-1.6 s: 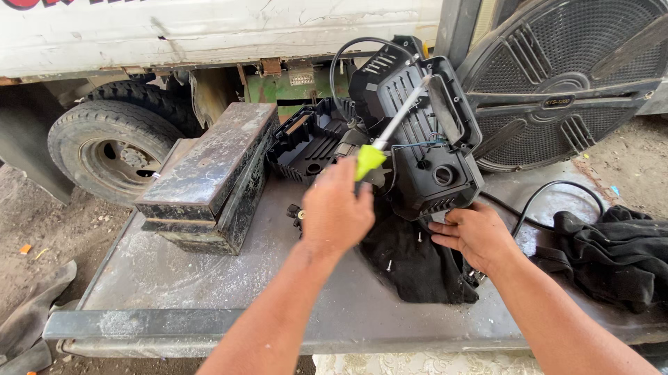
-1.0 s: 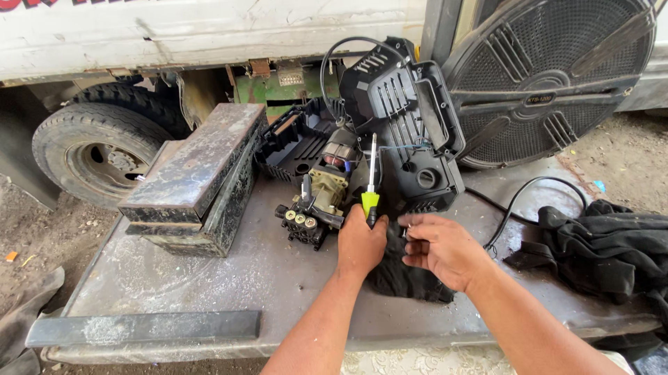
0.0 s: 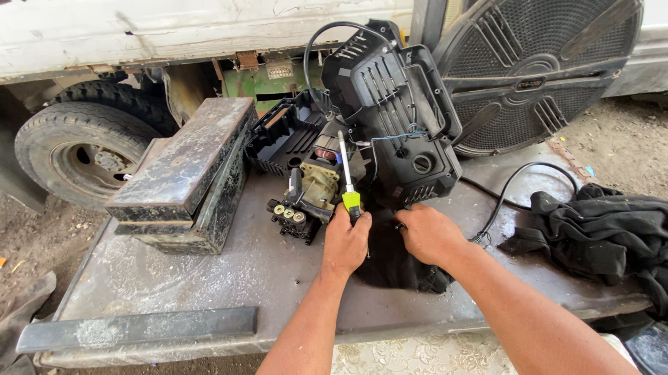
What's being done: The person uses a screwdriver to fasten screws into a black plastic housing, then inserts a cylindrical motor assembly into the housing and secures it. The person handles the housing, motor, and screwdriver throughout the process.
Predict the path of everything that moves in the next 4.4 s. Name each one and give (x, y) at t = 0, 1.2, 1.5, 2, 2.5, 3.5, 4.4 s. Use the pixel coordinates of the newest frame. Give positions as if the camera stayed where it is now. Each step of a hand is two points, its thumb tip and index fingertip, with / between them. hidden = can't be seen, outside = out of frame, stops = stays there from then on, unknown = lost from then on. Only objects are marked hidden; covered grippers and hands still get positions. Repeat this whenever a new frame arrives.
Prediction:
green and black screwdriver: (351, 196) (351, 204) (347, 198) (347, 200) (347, 202) (359, 203) (404, 26)
black plastic housing with handle: (395, 117) (395, 117) (395, 117) (395, 117) (395, 117) (399, 130) (416, 140)
small black cloth: (395, 260) (395, 272) (401, 250) (403, 250) (404, 251) (412, 250) (412, 250)
left hand: (366, 215)/(362, 213) (364, 220)/(365, 219) (361, 218)/(365, 217) (361, 218)/(365, 215) (360, 219)/(365, 215) (374, 221)/(367, 217) (392, 59)/(388, 47)
right hand: (403, 230)/(398, 221) (384, 238)/(378, 222) (376, 267)/(379, 248) (372, 259)/(379, 257) (374, 260)/(376, 254) (435, 163)/(444, 144) (436, 183)/(447, 159)

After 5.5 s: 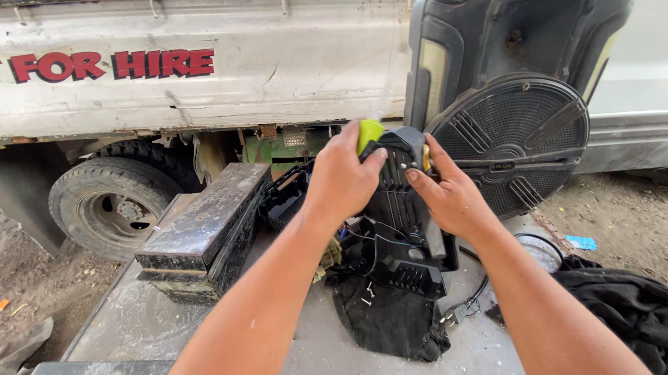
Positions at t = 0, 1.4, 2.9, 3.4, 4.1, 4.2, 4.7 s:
green and black screwdriver: (369, 130) (364, 213) (366, 216) (364, 204) (368, 202) (376, 204) (374, 205)
small silver screw: (403, 166) (403, 166) (419, 174) (424, 175) (421, 173) (424, 175) (426, 175)
left hand: (381, 155)/(367, 128) (353, 245)/(351, 212) (357, 248)/(348, 220) (355, 213)/(348, 219) (351, 223)/(347, 196) (353, 227)/(357, 198) (379, 232)/(355, 209)
right hand: (411, 173)/(424, 135) (427, 187)/(442, 135) (438, 198)/(451, 141) (442, 197)/(457, 140) stops

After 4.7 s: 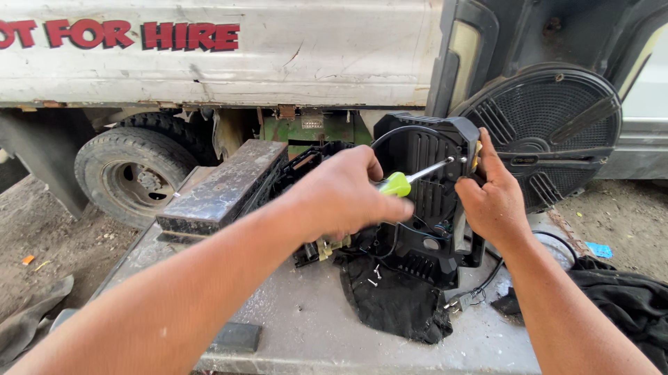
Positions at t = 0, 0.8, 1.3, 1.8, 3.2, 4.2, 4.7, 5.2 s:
green and black screwdriver: (396, 184) (404, 185) (400, 180) (403, 184) (397, 183) (402, 173) stops
left hand: (399, 210)/(375, 188) (400, 197)/(394, 176) (386, 183)/(387, 190) (394, 190)/(385, 199) (376, 196)/(370, 187) (382, 169)/(377, 162) (385, 200)/(393, 159) (375, 204)/(379, 169)

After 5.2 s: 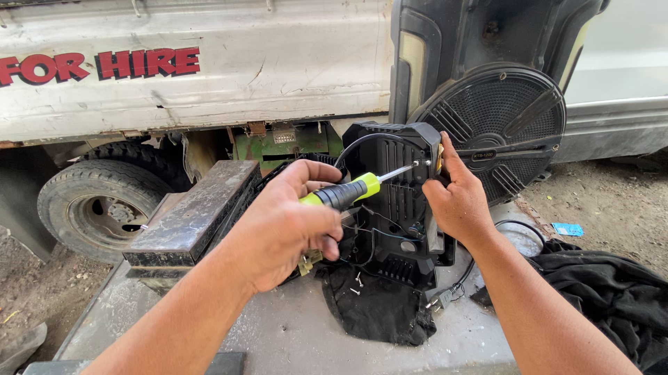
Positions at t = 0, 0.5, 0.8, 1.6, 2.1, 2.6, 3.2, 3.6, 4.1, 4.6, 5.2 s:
green and black screwdriver: (363, 186) (354, 184) (353, 247) (366, 268) (381, 258) (373, 272) (372, 282) stops
left hand: (337, 218)/(338, 182) (301, 178)/(315, 199) (321, 256)/(332, 251) (340, 229)/(340, 240) (365, 219)/(350, 228) (356, 248)/(330, 228) (364, 234)/(354, 222) (415, 168)/(414, 155) (418, 171)/(416, 167) (422, 175)/(422, 168) (420, 174)/(424, 169)

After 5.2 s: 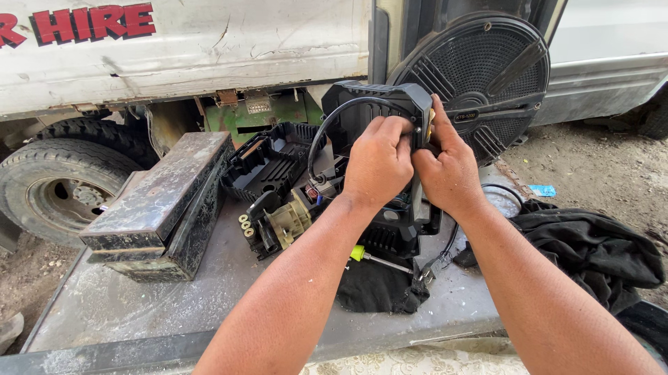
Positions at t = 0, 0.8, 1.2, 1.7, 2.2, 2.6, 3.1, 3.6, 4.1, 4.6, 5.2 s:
green and black screwdriver: (358, 252) (358, 252) (358, 252) (358, 252) (358, 252) (355, 253) (354, 244) (368, 194) (364, 186) (364, 178) (364, 178)
left hand: (405, 135)/(409, 129) (406, 133)/(409, 124) (405, 123)/(400, 133) (376, 194)/(376, 196) (359, 262)/(355, 263) (345, 254)/(353, 245) (343, 253)/(342, 238) (366, 208)/(359, 184) (355, 208)/(352, 179) stops

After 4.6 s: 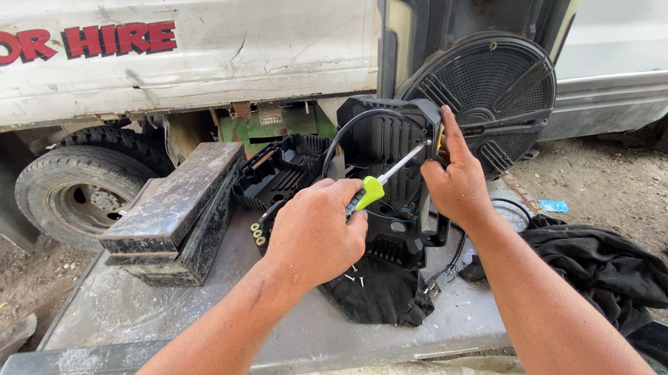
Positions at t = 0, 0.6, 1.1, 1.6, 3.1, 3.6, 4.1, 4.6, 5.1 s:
green and black screwdriver: (371, 190) (371, 190) (375, 189) (372, 190) (384, 185) (390, 180) (393, 177) (391, 167) (390, 172)
left hand: (361, 216)/(360, 192) (361, 217)/(361, 190) (363, 219)/(361, 193) (361, 219)/(360, 195) (373, 186)/(378, 196) (368, 220)/(373, 187) (370, 211)/(368, 190) (355, 217)/(359, 191) (372, 199)/(356, 175)
right hand: (432, 164)/(452, 105) (431, 166)/(450, 106) (429, 165)/(449, 107) (431, 166)/(451, 108) (425, 162)/(438, 102) (428, 170)/(440, 110) (423, 165)/(440, 105) stops

